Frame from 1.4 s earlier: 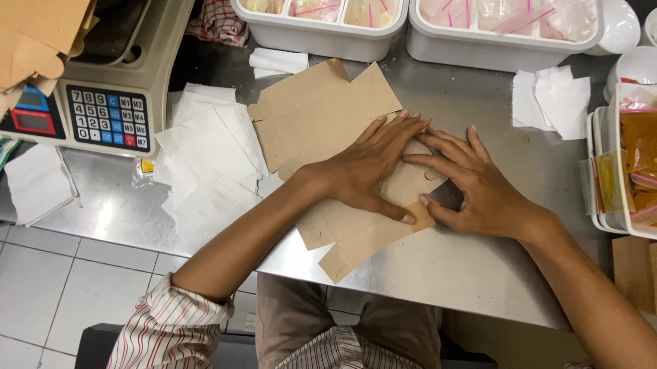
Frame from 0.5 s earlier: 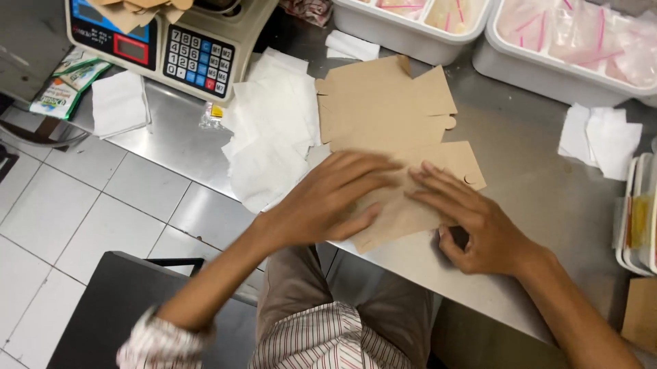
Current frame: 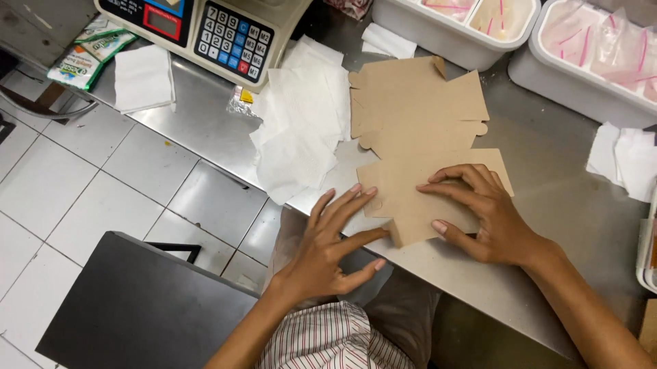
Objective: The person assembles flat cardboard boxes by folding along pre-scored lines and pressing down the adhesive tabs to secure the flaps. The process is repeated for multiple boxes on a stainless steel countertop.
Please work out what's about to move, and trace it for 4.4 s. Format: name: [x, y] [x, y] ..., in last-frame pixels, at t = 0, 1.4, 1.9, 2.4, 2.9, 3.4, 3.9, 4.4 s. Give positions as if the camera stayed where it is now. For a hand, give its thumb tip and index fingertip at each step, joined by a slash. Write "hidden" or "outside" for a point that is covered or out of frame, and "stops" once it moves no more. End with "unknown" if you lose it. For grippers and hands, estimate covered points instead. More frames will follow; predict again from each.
left hand: [384, 258]/[388, 234] [412, 231]/[406, 165] [406, 218]/[406, 162] [402, 208]/[402, 158] [410, 221]/[408, 166] [462, 298]/[467, 282] unknown
right hand: [435, 224]/[420, 190] [416, 224]/[413, 173] [416, 224]/[413, 173] [415, 225]/[413, 173] stops

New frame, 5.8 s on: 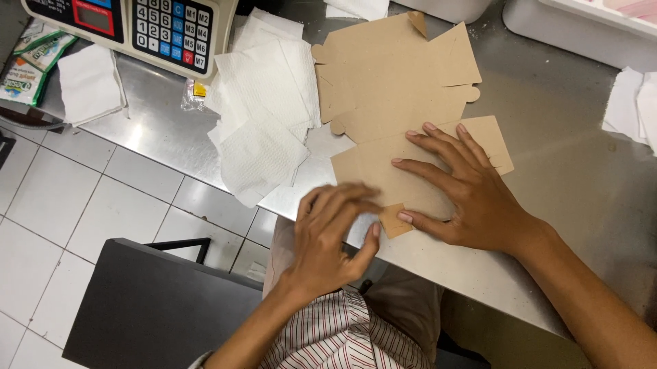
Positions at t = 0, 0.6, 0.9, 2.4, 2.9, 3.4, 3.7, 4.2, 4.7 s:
left hand: [380, 228]/[383, 214] [382, 217]/[386, 193] [379, 209]/[386, 194] [388, 222]/[388, 198] [387, 233]/[386, 216] [371, 211]/[369, 205] [361, 204]/[351, 217] [370, 193]/[359, 200] [396, 211]/[374, 194]
right hand: [402, 217]/[392, 163] [402, 218]/[392, 164] [401, 218]/[392, 163] [446, 178]/[425, 173] [499, 157]/[503, 198] [558, 161]/[527, 145] [496, 164]/[492, 145] [470, 167]/[480, 164] [474, 174]/[458, 171]

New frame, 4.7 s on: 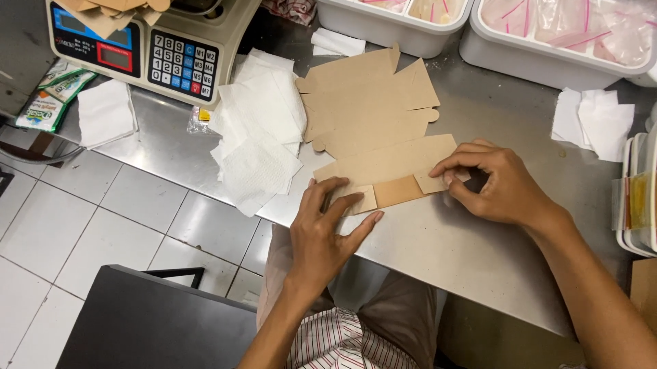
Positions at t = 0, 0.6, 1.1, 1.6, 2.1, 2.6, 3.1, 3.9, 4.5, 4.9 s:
left hand: [379, 212]/[358, 197] [422, 239]/[388, 183] [455, 256]/[428, 182] [457, 254]/[429, 180] [457, 252]/[428, 181] [456, 251]/[430, 181] [456, 250]/[428, 181] [460, 250]/[422, 177] stops
right hand: [446, 179]/[432, 178] [437, 181]/[433, 180] [445, 184]/[434, 179] [439, 183]/[430, 146] [438, 179]/[431, 139] [445, 190]/[429, 141] [438, 176]/[432, 135] [444, 187]/[427, 141] [435, 172]/[429, 138] [440, 181]/[429, 140]

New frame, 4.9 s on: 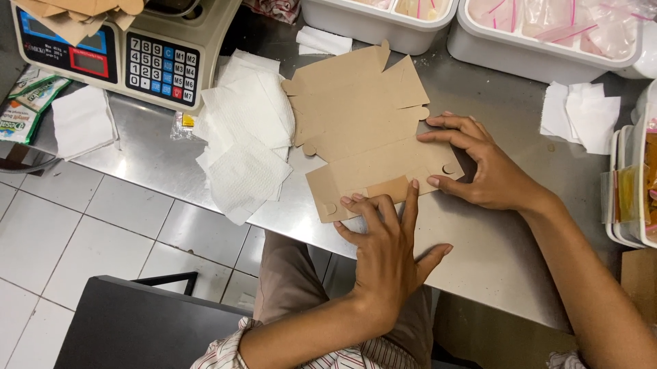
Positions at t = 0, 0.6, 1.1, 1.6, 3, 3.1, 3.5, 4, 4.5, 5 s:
left hand: [453, 248]/[412, 178] [454, 248]/[413, 178] [454, 248]/[413, 177] [412, 268]/[373, 210] [347, 213]/[357, 157] [346, 212]/[357, 156] [345, 203]/[353, 151] [341, 191]/[351, 149] [348, 210]/[357, 154] [346, 202]/[353, 150]
right hand: [431, 181]/[419, 139] [433, 178]/[420, 141] [422, 164]/[418, 143] [438, 196]/[378, 192] [392, 223]/[360, 192] stops

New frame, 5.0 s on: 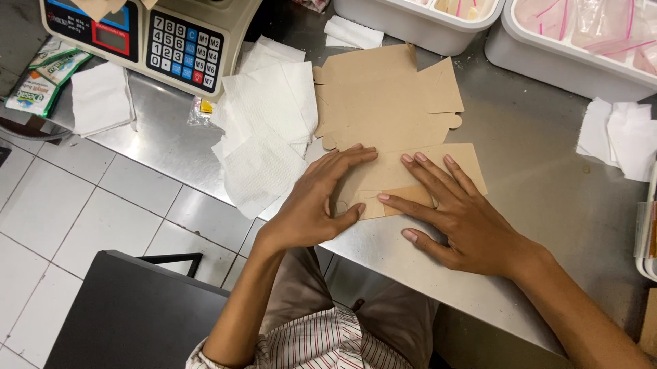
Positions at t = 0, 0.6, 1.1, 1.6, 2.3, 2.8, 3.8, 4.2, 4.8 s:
left hand: [363, 208]/[377, 155] [362, 192]/[372, 152] [364, 215]/[379, 158] [365, 198]/[375, 153] [368, 207]/[379, 152] [366, 190]/[375, 149] [367, 195]/[376, 152] [366, 188]/[374, 152] [368, 210]/[377, 155]

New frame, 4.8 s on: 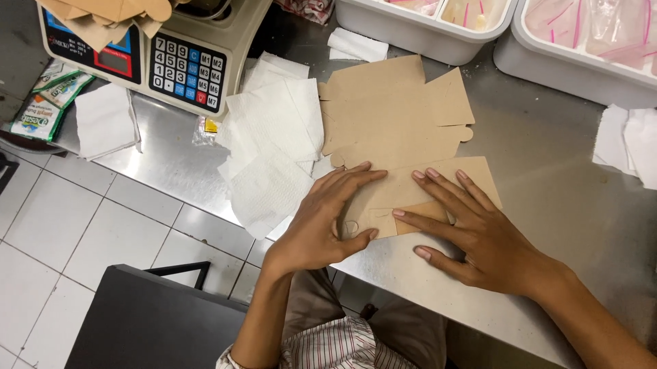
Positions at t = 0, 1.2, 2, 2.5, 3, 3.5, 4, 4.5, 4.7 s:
flat brown cardboard box blank: [399, 154] [406, 158] [406, 162] [406, 162] [406, 164] [409, 174] stops
left hand: [379, 232]/[386, 175] [386, 243]/[393, 218] [369, 270]/[405, 261] [373, 271]/[405, 261] [373, 268]/[405, 253] [399, 249]/[406, 218] [429, 210]/[425, 174] [432, 219]/[425, 178] [432, 220]/[425, 179]
right hand: [420, 251]/[395, 216] [495, 208]/[469, 171] [503, 193]/[488, 162] [504, 187]/[484, 163] [493, 187]/[478, 160] [477, 214]/[453, 191] [468, 214]/[459, 174] [446, 248]/[454, 157] [445, 256]/[451, 161]

